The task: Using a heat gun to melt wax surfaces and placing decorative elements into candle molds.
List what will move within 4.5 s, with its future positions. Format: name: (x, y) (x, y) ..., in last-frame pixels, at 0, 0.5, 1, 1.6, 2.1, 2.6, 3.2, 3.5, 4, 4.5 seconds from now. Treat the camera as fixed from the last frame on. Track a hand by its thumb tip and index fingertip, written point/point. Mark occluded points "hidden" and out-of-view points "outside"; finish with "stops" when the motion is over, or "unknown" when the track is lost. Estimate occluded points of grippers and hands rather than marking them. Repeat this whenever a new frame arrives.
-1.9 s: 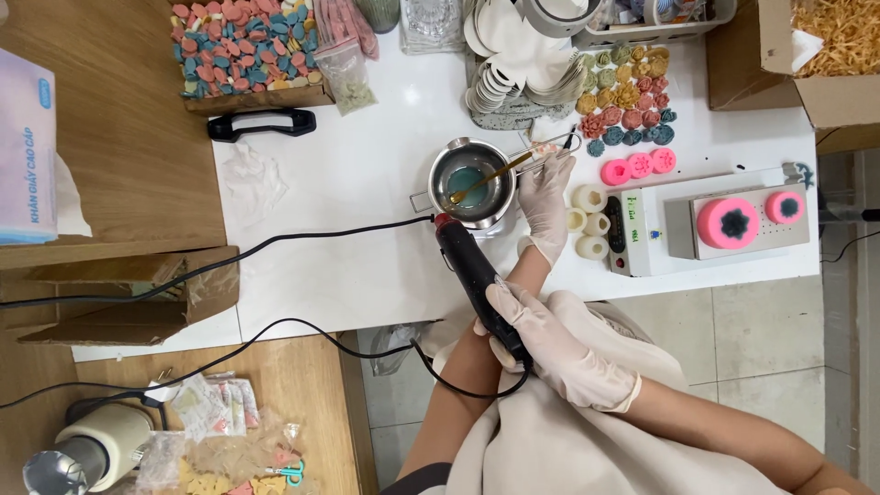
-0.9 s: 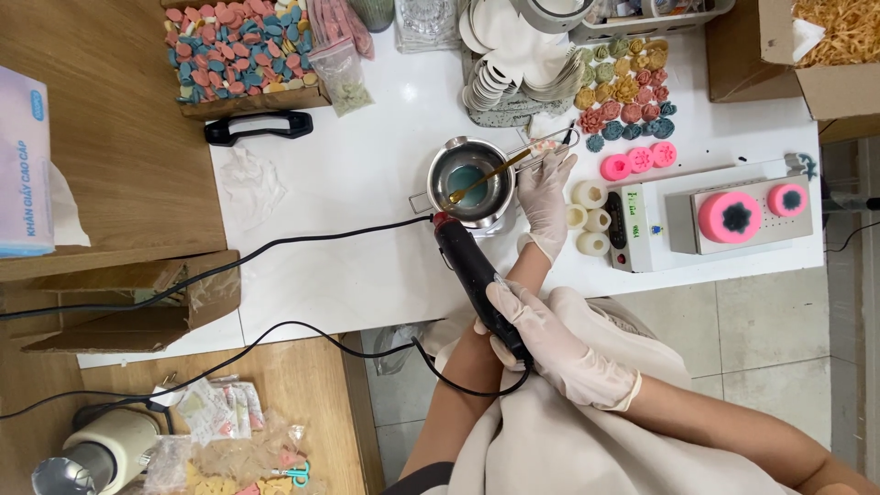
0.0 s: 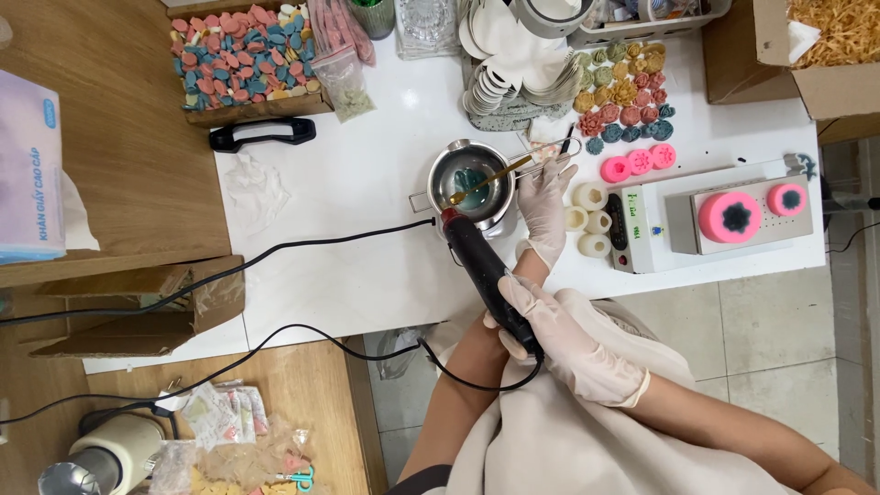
black heat gun with red nozzle: (488, 278) (528, 243) (527, 231) (529, 230) (508, 223) (490, 232) (517, 221) (524, 225) (480, 229) (460, 237)
left hand: (551, 163)/(550, 153) (524, 229)/(529, 219) (509, 227)/(533, 235) (512, 228)/(533, 238) (508, 233)/(533, 233) (493, 268)/(520, 236) (506, 253)/(530, 233) (516, 239)/(539, 230) (476, 271)/(508, 242) (486, 271)/(523, 222)
right hand: (511, 282)/(494, 307) (557, 241)/(533, 268) (551, 231)/(530, 249) (555, 228)/(535, 249) (527, 222)/(510, 261) (502, 230)/(498, 248) (534, 218)/(520, 252) (540, 221)/(523, 256) (493, 232)/(480, 237) (515, 240)/(528, 227)

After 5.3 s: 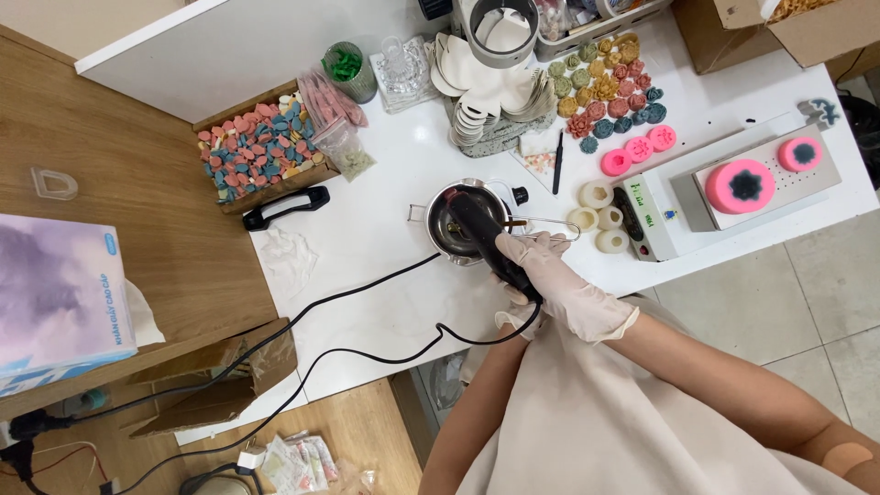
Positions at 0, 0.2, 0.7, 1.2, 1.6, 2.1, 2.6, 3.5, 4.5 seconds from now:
black heat gun with red nozzle: (492, 242) (497, 240) (508, 240) (506, 243) (488, 253) (517, 244) (500, 251) (561, 255) (546, 248)
left hand: (523, 257)/(545, 235) (513, 260)/(541, 238) (513, 253)/(542, 239) (517, 254)/(543, 243) (497, 276)/(521, 243) (525, 270)/(540, 236) (508, 267)/(534, 253) (530, 224)/(547, 217) (535, 219)/(553, 223)
right hand: (499, 240)/(493, 263) (520, 230)/(501, 253) (521, 236)/(513, 267) (524, 233)/(516, 255) (493, 254)/(495, 266) (529, 235)/(518, 268) (511, 243)/(511, 278) (600, 245)/(574, 281) (574, 235)/(562, 270)

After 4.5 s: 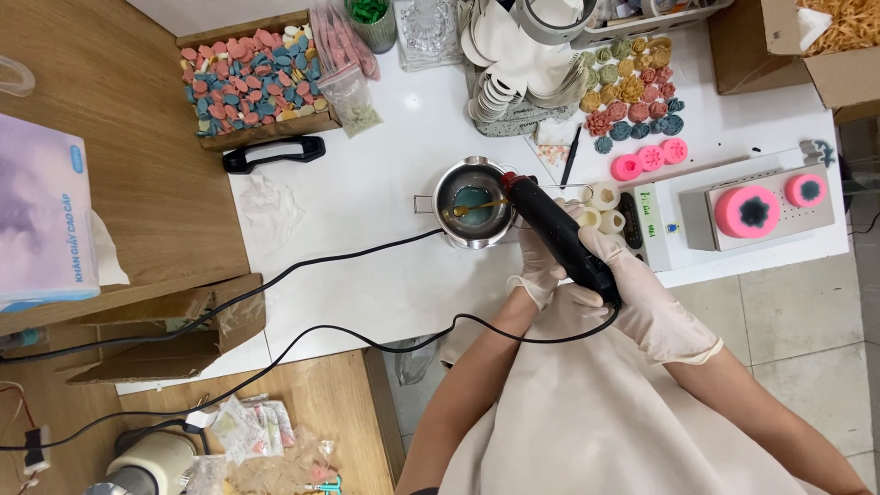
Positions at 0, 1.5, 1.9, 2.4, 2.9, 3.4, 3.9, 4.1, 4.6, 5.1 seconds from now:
black heat gun with red nozzle: (560, 237) (506, 235) (517, 228) (525, 238) (554, 241) (565, 244) (531, 234) (526, 231) (504, 208) (526, 221)
left hand: (536, 205)/(555, 211) (535, 223)/(553, 206) (538, 255)/(568, 212) (519, 260)/(516, 255) (418, 267)/(417, 255) (366, 186)/(378, 176) (375, 146)/(385, 134) stops
right hand: (593, 228)/(571, 261) (528, 228)/(511, 242) (540, 223)/(523, 246) (548, 229)/(531, 256) (586, 229)/(568, 264) (594, 236)/(586, 282) (553, 230)/(546, 256) (545, 226)/(541, 255) (525, 207)/(518, 240) (549, 219)/(537, 251)

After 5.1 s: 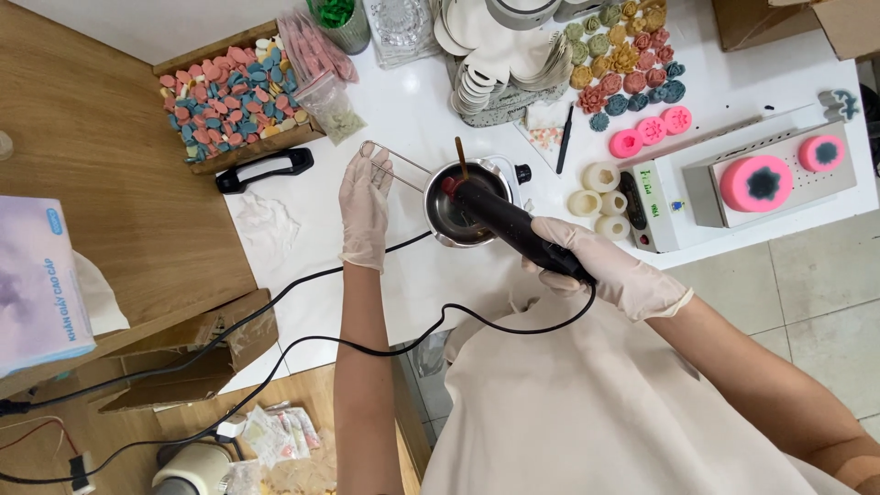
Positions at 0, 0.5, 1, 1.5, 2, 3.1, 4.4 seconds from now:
black heat gun with red nozzle: (516, 227) (512, 235) (515, 250) (511, 236) (519, 228) (512, 249) (515, 227)
right hand: (538, 223)/(530, 256) (531, 227)/(520, 256) (533, 248)/(534, 270) (529, 226)/(523, 260) (538, 216)/(530, 249) (528, 244)/(527, 271) (535, 217)/(529, 257)

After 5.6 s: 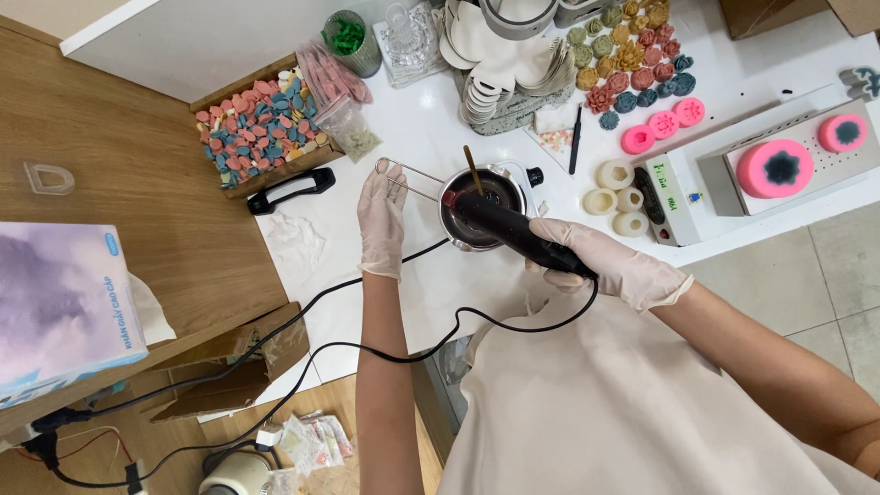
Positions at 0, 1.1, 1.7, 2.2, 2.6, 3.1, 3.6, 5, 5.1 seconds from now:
black heat gun with red nozzle: (518, 234) (535, 267) (555, 239) (603, 300) (598, 296) (598, 296) (600, 302) (593, 304) (593, 304)
left hand: (380, 177)/(384, 162) (382, 176)/(387, 161) (374, 202)/(384, 190) (391, 270)/(399, 255) (403, 279)/(416, 266) (409, 277)/(419, 266) stops
right hand: (534, 225)/(535, 263) (553, 263)/(555, 290) (576, 237)/(570, 266) (630, 298)/(608, 307) (624, 298)/(600, 301) (625, 297)/(601, 300) (628, 302)/(604, 303) (621, 300)/(600, 316) (621, 300)/(600, 316)

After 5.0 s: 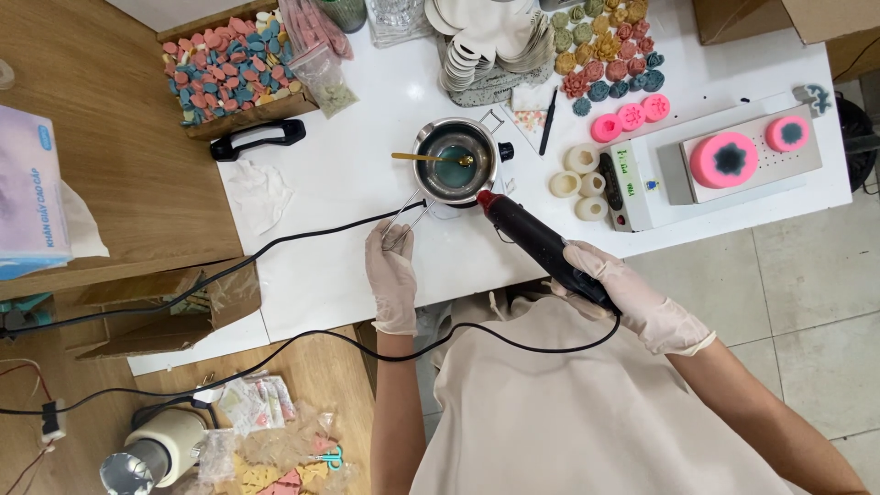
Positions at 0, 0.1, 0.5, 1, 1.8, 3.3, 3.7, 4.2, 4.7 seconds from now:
black heat gun with red nozzle: (547, 252) (547, 252) (551, 250) (541, 249) (550, 204) (528, 254) (467, 275) (387, 305) (364, 285)
left hand: (375, 232)/(386, 222) (375, 232)/(386, 223) (378, 232)/(389, 222) (395, 239)/(401, 226) (434, 265)/(441, 242) (404, 273)/(416, 259) (397, 304)/(410, 288) (364, 375)/(359, 375) (370, 275)/(351, 285)
right hand: (573, 246)/(553, 266) (574, 246)/(553, 266) (578, 245)/(562, 275) (568, 246)/(545, 259) (575, 197)/(557, 217) (567, 271)/(540, 289) (506, 261)/(475, 294) (404, 336)/(401, 312) (424, 315)/(422, 281)

